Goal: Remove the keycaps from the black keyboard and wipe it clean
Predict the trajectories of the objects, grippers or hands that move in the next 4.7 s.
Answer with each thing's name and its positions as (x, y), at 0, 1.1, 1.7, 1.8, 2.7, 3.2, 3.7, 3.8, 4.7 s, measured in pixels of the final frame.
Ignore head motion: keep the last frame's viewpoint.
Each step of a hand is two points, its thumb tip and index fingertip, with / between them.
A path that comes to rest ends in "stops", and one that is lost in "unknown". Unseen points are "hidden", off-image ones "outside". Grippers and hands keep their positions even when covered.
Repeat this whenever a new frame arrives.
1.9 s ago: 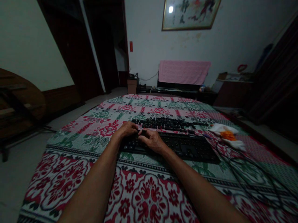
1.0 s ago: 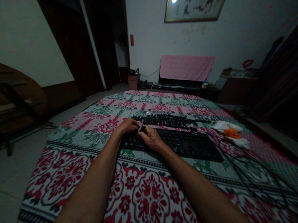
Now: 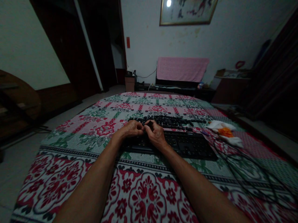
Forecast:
small black keycap puller: (149, 125) (156, 122) (156, 123) (155, 123) (151, 124) (137, 131) (130, 132) (131, 132) (147, 123)
small black keycap: (143, 128) (137, 123) (138, 122) (138, 122) hidden hidden hidden hidden hidden
left hand: (141, 132)/(142, 134) (135, 126)/(138, 124) (136, 125)/(139, 122) (136, 125)/(139, 122) (128, 124)/(130, 122) (128, 128)/(128, 130) (127, 128)/(128, 129) (127, 128)/(128, 129) (139, 131)/(141, 131)
right hand: (147, 126)/(145, 124) (152, 122)/(152, 122) (151, 123)/(151, 122) (151, 123)/(150, 123) (146, 125)/(145, 124) (134, 136)/(132, 135) (130, 137)/(128, 137) (130, 136)/(128, 137) (143, 123)/(143, 122)

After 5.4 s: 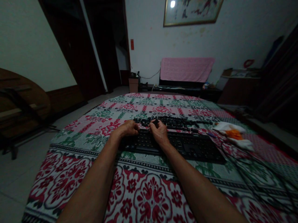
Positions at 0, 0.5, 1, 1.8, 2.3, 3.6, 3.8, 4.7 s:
small black keycap puller: (155, 123) (155, 123) (155, 123) (154, 123) (150, 125) (139, 128) (143, 125) (149, 123)
small black keycap: hidden hidden hidden hidden hidden hidden (135, 127) (142, 129)
left hand: (136, 134)/(139, 134) (138, 126)/(139, 124) (138, 125)/(141, 124) (138, 125)/(141, 122) (134, 128)/(134, 127) (132, 131)/(134, 130) (133, 129)/(135, 128) (142, 132)/(139, 134)
right hand: (151, 122)/(151, 122) (150, 124)/(150, 123) (151, 124)/(150, 123) (150, 124)/(150, 123) (145, 127)/(144, 126) (134, 131)/(133, 131) (139, 126)/(138, 125) (145, 123)/(146, 122)

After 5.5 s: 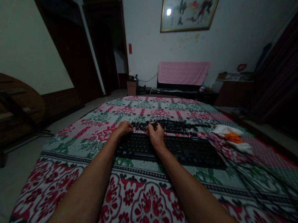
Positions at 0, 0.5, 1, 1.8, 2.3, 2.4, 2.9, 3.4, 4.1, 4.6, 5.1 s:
small black keycap puller: (154, 125) (153, 125) (153, 126) (140, 130) (132, 135) (132, 136) (125, 138) (124, 138) (133, 131) (129, 141) (128, 143)
left hand: (132, 131)/(133, 129) (131, 130)/(131, 129) (132, 129)/(135, 126) (129, 132)/(129, 134) (129, 132)/(127, 135) (129, 132)/(128, 135) (127, 134)/(127, 136) (126, 137)/(127, 136) (128, 136)/(129, 134) (126, 135)/(128, 132) (125, 128)/(125, 128)
right hand: (150, 125)/(150, 124) (149, 126)/(148, 125) (148, 126)/(148, 125) (135, 132)/(134, 131) (125, 138)/(127, 137) (125, 139)/(127, 138) (120, 142)/(122, 142) (119, 142)/(121, 141) (131, 132)/(127, 133) (125, 146)/(127, 148) (122, 149)/(126, 148)

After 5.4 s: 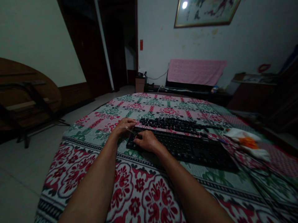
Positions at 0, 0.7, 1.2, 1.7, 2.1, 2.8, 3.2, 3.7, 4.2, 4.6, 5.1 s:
black keyboard: (177, 147) (177, 147) (177, 147) (177, 147) (177, 147) (178, 147) (175, 146) (171, 146) (172, 147) (174, 149) (174, 151)
small black keycap puller: (139, 136) (142, 129) (150, 125) (156, 124) (157, 124) (160, 122) (177, 134) (191, 137) (191, 137) (192, 138) (194, 137)
wide black keycap: hidden (135, 129) (142, 127) (136, 121) (137, 123) (138, 122) hidden hidden hidden hidden hidden
left hand: (136, 125)/(136, 125) (139, 125)/(138, 125) (140, 127)/(141, 125) (138, 123)/(138, 121) (137, 124)/(138, 123) (136, 124)/(136, 121) (136, 131)/(138, 127) stops
right hand: (136, 140)/(136, 142) (139, 131)/(138, 135) (146, 124)/(146, 129) (157, 120)/(154, 123) (161, 121)/(157, 122) (162, 117)/(159, 119) (177, 136)/(173, 134) (194, 141)/(189, 136) (194, 140)/(189, 137) (196, 141)/(190, 138) (198, 140)/(193, 138)

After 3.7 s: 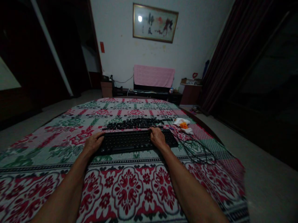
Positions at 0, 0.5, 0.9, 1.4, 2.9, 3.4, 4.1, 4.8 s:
black keyboard: (136, 141) (137, 142) (139, 143) (139, 144) (142, 145) stops
small black keycap puller: (151, 130) (151, 130) (152, 130) (153, 129) (141, 125) (109, 136) (102, 143) (102, 145)
right hand: (152, 132)/(149, 130) (153, 132)/(150, 131) (154, 132)/(151, 131) (155, 132)/(153, 131) (141, 123)/(139, 129) (103, 140)/(102, 139) (96, 148)/(95, 145) (96, 150)/(96, 149)

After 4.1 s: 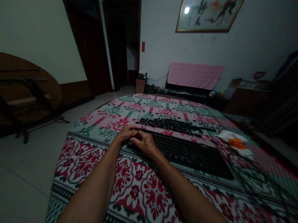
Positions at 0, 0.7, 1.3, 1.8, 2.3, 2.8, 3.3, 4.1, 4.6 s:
small black keycap puller: (137, 136) (136, 137) (145, 131) (151, 129) (151, 129) (153, 129) (153, 129) (153, 130) (144, 134)
small black keycap: hidden hidden (139, 131) (144, 131) (145, 131) (138, 122) (137, 125) (140, 125) hidden
left hand: (137, 133)/(139, 130) (138, 133)/(140, 129) (137, 128)/(138, 125) (142, 135)/(144, 132) (144, 135)/(145, 133) (137, 125)/(138, 123) (136, 126)/(138, 125) (138, 124)/(140, 123) (140, 128)/(140, 127)
right hand: (132, 139)/(131, 136) (131, 141)/(131, 139) (141, 131)/(141, 131) (147, 129)/(146, 129) (148, 130)/(147, 129) (150, 129)/(149, 129) (150, 129)/(149, 130) (149, 129)/(149, 129) (139, 138)/(138, 138)

